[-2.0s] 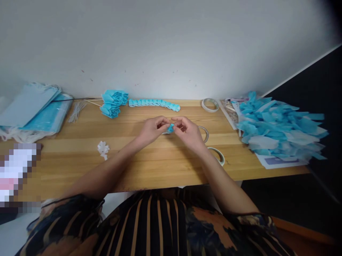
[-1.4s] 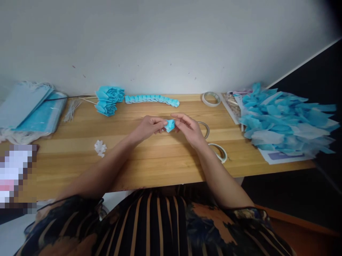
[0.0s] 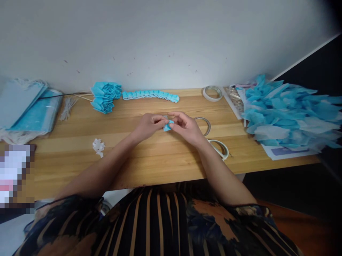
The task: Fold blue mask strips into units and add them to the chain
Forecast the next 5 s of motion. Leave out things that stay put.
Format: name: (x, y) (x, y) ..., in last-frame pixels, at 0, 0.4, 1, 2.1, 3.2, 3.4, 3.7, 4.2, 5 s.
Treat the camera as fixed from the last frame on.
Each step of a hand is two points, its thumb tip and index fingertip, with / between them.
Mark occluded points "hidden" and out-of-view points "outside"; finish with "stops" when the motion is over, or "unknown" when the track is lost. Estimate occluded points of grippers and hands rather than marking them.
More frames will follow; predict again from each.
small folded blue mask unit: (168, 126) (167, 121) (169, 121) (173, 124) (173, 136) stops
white-handled scissors: (216, 147) (216, 147) (216, 147) (216, 147) (216, 147) (216, 147) (216, 147) (226, 155) (256, 167)
left hand: (168, 121)/(163, 129) (166, 116)/(162, 124) (168, 117)/(165, 125) (170, 122)/(168, 125) (164, 116)/(159, 127) (163, 117)/(159, 126) (170, 121)/(170, 122) (184, 125)/(185, 127) (188, 126)/(180, 131)
right hand: (169, 124)/(167, 115) (169, 125)/(167, 113) (174, 119)/(170, 112) (172, 123)/(170, 114) (182, 128)/(175, 125) (199, 127)/(192, 122) (217, 149)/(212, 141) (212, 153)/(208, 142) (244, 165)/(225, 163)

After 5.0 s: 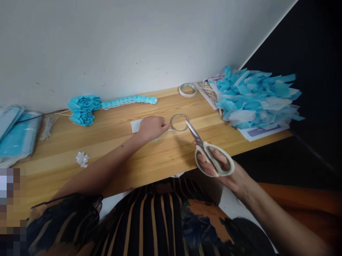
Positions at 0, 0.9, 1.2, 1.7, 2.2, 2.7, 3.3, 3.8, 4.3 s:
white-handled scissors: (204, 148) (187, 154) (183, 151) (183, 152) (183, 144) (185, 139) (178, 142) stops
short white tape piece: hidden hidden hidden (163, 127) (165, 130) (162, 128) (158, 129) (161, 123) (150, 120)
left hand: (167, 124)/(161, 130) (162, 126)/(161, 131) (162, 127)/(159, 132) (160, 127)/(157, 132) (163, 131)/(161, 136) (158, 129)/(158, 134) (154, 130)/(155, 135) (136, 119)/(141, 120) (141, 128)/(146, 129)
right hand: (210, 149)/(199, 152) (185, 147)/(173, 149) (181, 145)/(171, 148) (179, 147)/(172, 148) (183, 147)/(178, 141) (188, 137)/(183, 137) (161, 128)/(163, 128) (164, 121)/(163, 125) (160, 130)/(152, 121)

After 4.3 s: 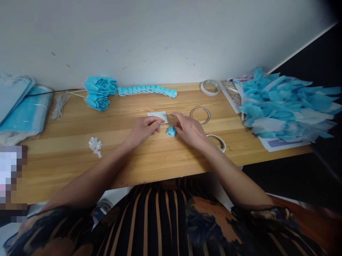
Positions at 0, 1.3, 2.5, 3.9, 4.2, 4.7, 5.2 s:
small folded blue mask unit: (171, 132) (171, 134) (167, 126) (166, 121) (165, 121) (160, 116) (167, 121)
short white tape piece: (169, 114) (166, 114) (172, 105) (164, 125) (166, 126) hidden hidden
left hand: (161, 122)/(164, 124) (170, 132)/(171, 135) (168, 122)/(165, 127) (164, 119)/(164, 124) (164, 118)/(165, 125) (161, 117)/(158, 119) (167, 123)/(164, 125)
right hand: (177, 126)/(170, 115) (172, 132)/(167, 115) (172, 127)/(170, 107) (166, 124)/(168, 128) (167, 124)/(168, 128) (185, 115)/(181, 115) (167, 124)/(168, 112)

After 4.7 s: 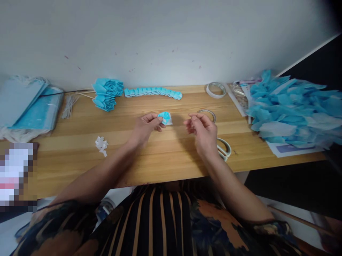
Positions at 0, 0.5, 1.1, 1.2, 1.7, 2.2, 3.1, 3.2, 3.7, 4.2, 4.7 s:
small folded blue mask unit: (165, 117) (172, 122) (173, 122) (173, 122) (172, 125) (174, 130) (173, 137) stops
white-handled scissors: (219, 146) (219, 146) (219, 146) (219, 146) (219, 146) (219, 146) (211, 143) (211, 145) (216, 149) (236, 155) (228, 150)
left hand: (165, 118)/(163, 121) (171, 124)/(169, 126) (170, 124)/(167, 124) (171, 126)/(166, 127) (170, 128)/(166, 130) (171, 129)/(168, 131) (184, 128)/(183, 132) (189, 124)/(187, 130) (191, 127)/(187, 130) (192, 126)/(189, 128) (190, 124)/(186, 127)
right hand: (190, 117)/(186, 117) (171, 125)/(172, 114) (173, 126)/(173, 114) (173, 126)/(173, 115) (174, 129)/(172, 117) (175, 134)/(174, 121) (213, 151)/(210, 142) (214, 151)/(210, 143) (215, 154)/(208, 140) (227, 149)/(220, 155) (218, 148)/(208, 147)

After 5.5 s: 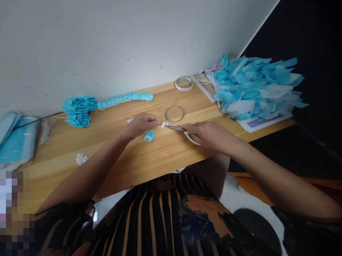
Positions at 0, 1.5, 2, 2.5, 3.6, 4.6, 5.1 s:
small folded blue mask unit: (149, 137) (149, 137) (148, 137) (145, 134) (140, 131) stops
short white tape piece: (163, 124) (144, 124) (145, 123) (139, 113) (143, 134) (140, 132) hidden
left hand: (160, 124)/(159, 128) (134, 124)/(134, 130) (136, 127)/(142, 126) (140, 129)/(145, 133) (140, 131)/(140, 134) (143, 136)/(142, 134) (144, 136)/(144, 136)
right hand: (190, 135)/(184, 130) (153, 132)/(147, 126) (153, 132)/(145, 123) (150, 129)/(141, 118) (148, 134)/(148, 135) (147, 131)/(148, 133) (146, 132)/(148, 135)

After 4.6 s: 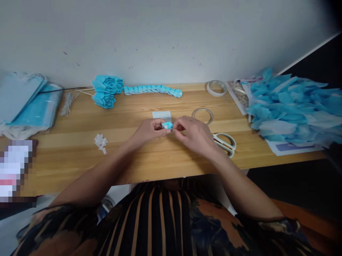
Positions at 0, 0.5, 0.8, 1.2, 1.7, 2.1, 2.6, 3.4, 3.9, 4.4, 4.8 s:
left hand: (172, 132)/(168, 130) (172, 133)/(169, 133) (171, 134)/(169, 134) (169, 134)/(167, 135) (167, 130)/(166, 132) (168, 130)/(167, 132) (168, 128)/(167, 132) (169, 125)/(167, 131) (167, 124)/(163, 128) (170, 125)/(165, 129) (170, 124)/(165, 129)
right hand: (175, 129)/(176, 131) (174, 129)/(174, 132) (175, 128)/(175, 132) (176, 129)/(176, 131) (179, 125)/(177, 119) (176, 128)/(175, 128) (176, 128)/(175, 120) (172, 127)/(175, 130) (176, 125)/(173, 122) (172, 126)/(172, 127) (171, 126)/(171, 128)

